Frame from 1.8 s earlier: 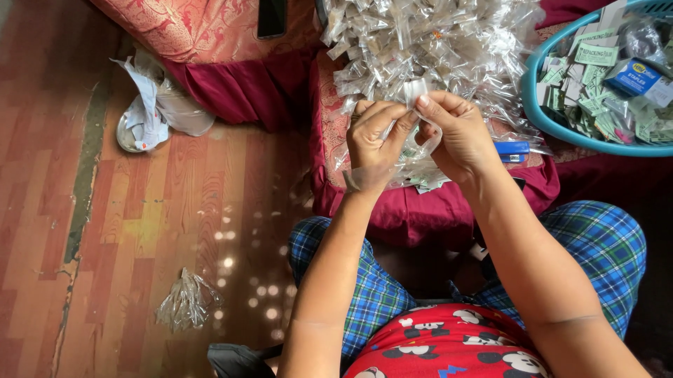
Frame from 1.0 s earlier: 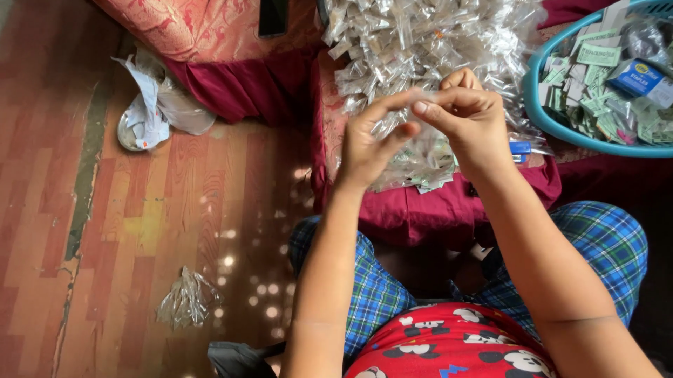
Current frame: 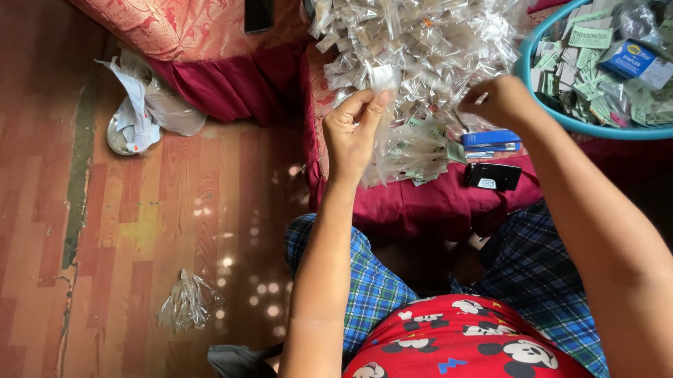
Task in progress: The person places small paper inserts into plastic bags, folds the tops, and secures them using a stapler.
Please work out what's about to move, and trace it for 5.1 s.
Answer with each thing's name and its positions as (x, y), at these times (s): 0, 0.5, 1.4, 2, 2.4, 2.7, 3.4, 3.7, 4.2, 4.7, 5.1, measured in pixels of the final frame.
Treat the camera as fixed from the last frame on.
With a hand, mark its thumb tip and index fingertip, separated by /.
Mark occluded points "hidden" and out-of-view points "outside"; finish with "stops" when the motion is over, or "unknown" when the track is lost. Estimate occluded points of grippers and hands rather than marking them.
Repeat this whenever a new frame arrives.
bunch of clear plastic packets: (383, 121) (415, 133) (443, 134) (412, 134) (413, 125) (450, 122) (449, 144) (385, 128) (383, 125) (400, 132) (384, 119)
paper label card: hidden hidden hidden hidden hidden hidden (376, 80) (372, 70) (377, 68) (404, 77) (380, 67)
left hand: (386, 96)/(392, 96) (408, 113)/(412, 107) (444, 134)/(448, 131) (410, 103)/(414, 100) (412, 106)/(421, 108) (423, 111)/(426, 98) (363, 97)/(363, 101) (354, 91)/(358, 94) (363, 92)/(368, 97) (386, 100)/(374, 127) (372, 89)/(365, 114)
right hand: (459, 110)/(462, 109) (427, 84)/(421, 80) outside (402, 95)/(407, 82) (414, 87)/(416, 89) (495, 63)/(492, 72) (458, 79)/(456, 82) (378, 84)/(417, 29) (372, 89)/(408, 39) (408, 86)/(403, 72) (494, 143)/(488, 130)

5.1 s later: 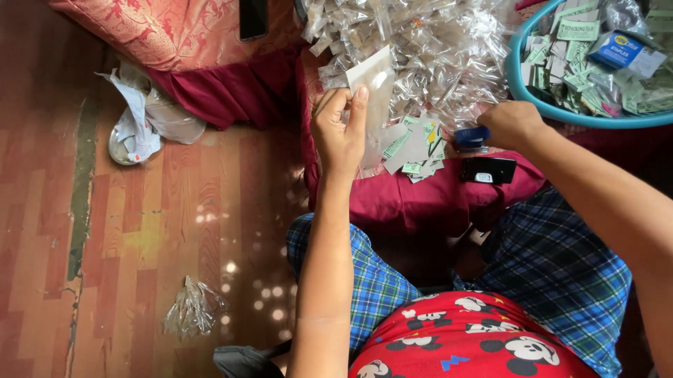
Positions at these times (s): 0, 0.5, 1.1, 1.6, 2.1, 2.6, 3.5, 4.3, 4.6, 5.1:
bunch of clear plastic packets: (375, 118) (379, 123) (387, 119) (390, 122) (395, 129) (397, 137) (365, 132) (372, 146) (373, 140) (377, 152)
paper label card: (369, 67) (376, 73) (385, 89) (384, 90) (390, 90) (396, 103) (367, 93) (385, 115) (381, 116) (389, 117)
blue stapler: (473, 138) (454, 38) (376, 42) (378, 53) (386, 48) (400, 41) (488, 122) stops
black hole punch: (488, 170) (488, 170) (488, 170) (488, 170) (488, 170) (488, 170) (488, 170) (428, 115) (410, 112) (404, 131)
left hand: (362, 89)/(356, 114) (370, 95)/(370, 111) (378, 94)/(377, 112) (375, 101)/(377, 110) (381, 103)/(383, 107) (398, 112)/(388, 110) (361, 94)/(350, 91) (366, 101)/(368, 106) (365, 104)/(366, 108) (367, 103)/(372, 105)
right hand: (488, 139)/(482, 126) (452, 53)/(446, 33) outside/(393, 32) (414, 3)/(396, 31) (416, 2)/(401, 42) outside/(393, 31) (486, 170)/(491, 149) (438, 109)/(438, 92) (422, 107)/(418, 98) (418, 123)/(411, 111)

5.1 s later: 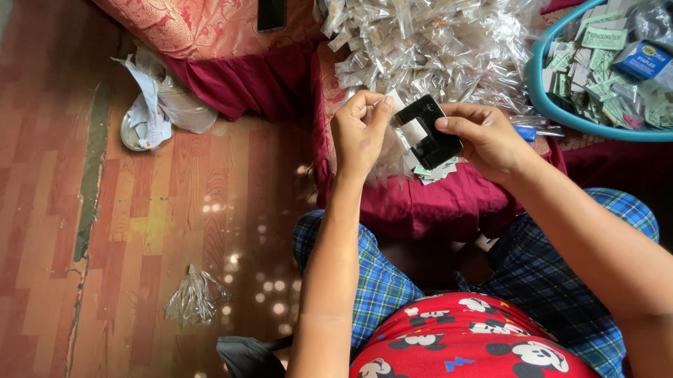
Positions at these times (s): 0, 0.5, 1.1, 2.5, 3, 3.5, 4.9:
bunch of clear plastic packets: (391, 152) (392, 145) (197, 156) (181, 242) stops
paper label card: (405, 118) (404, 110) (152, 128) (202, 241) stops
black hole punch: (428, 131) (459, 125) (494, 170) (500, 160) stops
bunch of clear plastic packets: hidden hidden hidden (380, 87) (378, 86) (399, 101) (434, 106)
left hand: (385, 102)/(390, 104) (389, 100)/(390, 105) (129, 128)/(127, 123) (386, 70)/(387, 66) (390, 75)/(390, 71) (394, 78)/(407, 70) (438, 101)/(451, 108)
right hand: (436, 125)/(428, 112) (469, 126)/(462, 103) (483, 165)/(473, 144) unknown

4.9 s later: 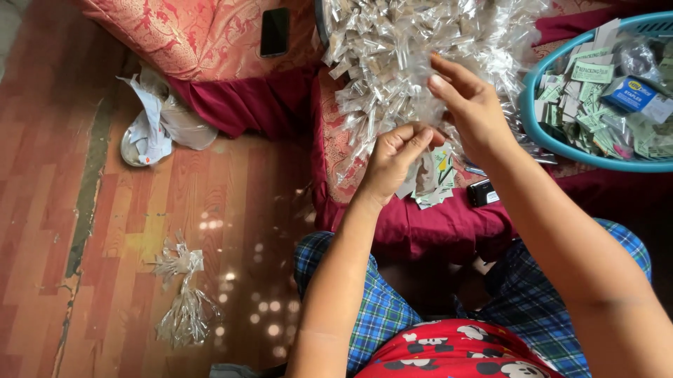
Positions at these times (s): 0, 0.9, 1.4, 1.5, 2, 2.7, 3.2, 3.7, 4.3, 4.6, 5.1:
bunch of clear plastic packets: (426, 136) (411, 133) (417, 141) (417, 141) (402, 134) (437, 158) (422, 160) (432, 156) (411, 155) (414, 147) (441, 131)
left hand: (429, 133)/(442, 139) (407, 121)/(420, 130) (420, 126)/(427, 114) (419, 121)/(427, 116) (405, 116)/(411, 113) (424, 132)/(431, 131) (425, 134)/(433, 134) (433, 147)/(437, 144) (412, 126)/(420, 126) (410, 129)/(419, 130) (450, 160)/(454, 160)
right hand: (430, 84)/(427, 66) (405, 100)/(412, 101) (413, 104)/(459, 43) (414, 106)/(457, 46) (450, 128)/(462, 116) (457, 81)/(464, 94) (446, 161)/(446, 165) (467, 74)/(463, 77) (408, 116)/(409, 112) (415, 111)/(416, 109) (431, 86)/(439, 91)

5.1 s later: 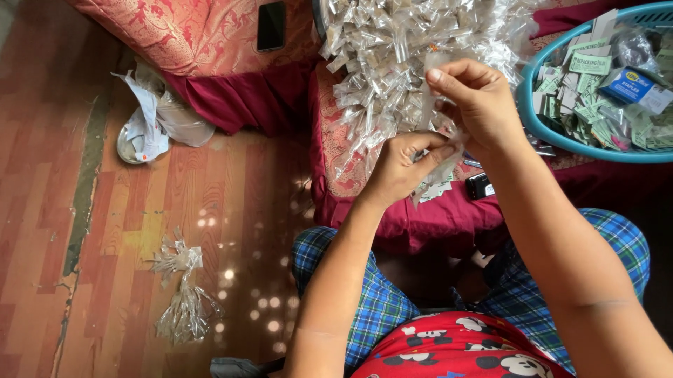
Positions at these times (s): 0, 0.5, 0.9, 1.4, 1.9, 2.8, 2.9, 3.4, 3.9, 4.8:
bunch of clear plastic packets: (442, 121) (410, 134) (411, 138) (412, 139) (390, 149) (435, 146) (436, 142) (410, 142) (420, 143) (521, 148)
left hand: (451, 150)/(455, 150) (397, 113)/(406, 114) (404, 114)/(412, 117) (410, 121)/(415, 121) (387, 109)/(396, 115) (438, 146)/(442, 145) (433, 143)/(438, 141) (404, 116)/(411, 117) (417, 118)/(423, 121) (406, 128)/(408, 124)
right hand: (431, 75)/(439, 80) (401, 111)/(412, 82) (403, 102)/(405, 102) (433, 84)/(438, 88) (462, 109)/(460, 109) (433, 104)/(430, 85) (427, 96)/(427, 89) (399, 109)/(403, 98) (411, 106)/(412, 102) (550, 93)/(540, 96)

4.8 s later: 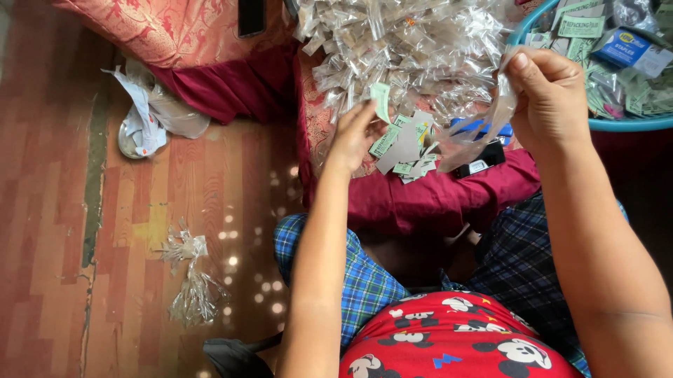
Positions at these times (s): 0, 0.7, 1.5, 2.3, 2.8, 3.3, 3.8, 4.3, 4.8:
blue stapler: (481, 130) (481, 130) (481, 130) (481, 130) (470, 56) (368, 64) (376, 67) (433, 44) (460, 134)
bunch of clear plastic packets: (489, 121) (427, 157) (406, 153) (399, 141) (396, 132) (395, 129) (400, 141) (382, 128) (347, 146)
paper label card: (380, 102) (388, 101) (397, 113) (387, 105) (382, 98) (383, 105) (385, 107) (359, 93) (385, 123)
left hand: (381, 106)/(385, 102) (388, 116)/(377, 78) (404, 126)/(402, 103) (393, 119)/(397, 107) (388, 113)/(389, 105) (387, 114)/(381, 120) (390, 114)/(378, 133) (364, 107)/(358, 125) (388, 129)/(376, 140)
right hand: (515, 59)/(507, 64) (412, 113)/(417, 102) (416, 117)/(419, 121) (470, 126)/(474, 110) (487, 69)/(497, 34) (395, 24)/(400, 51) (419, 13)/(416, 55) (447, 10)/(429, 34) (441, 117)/(454, 107)

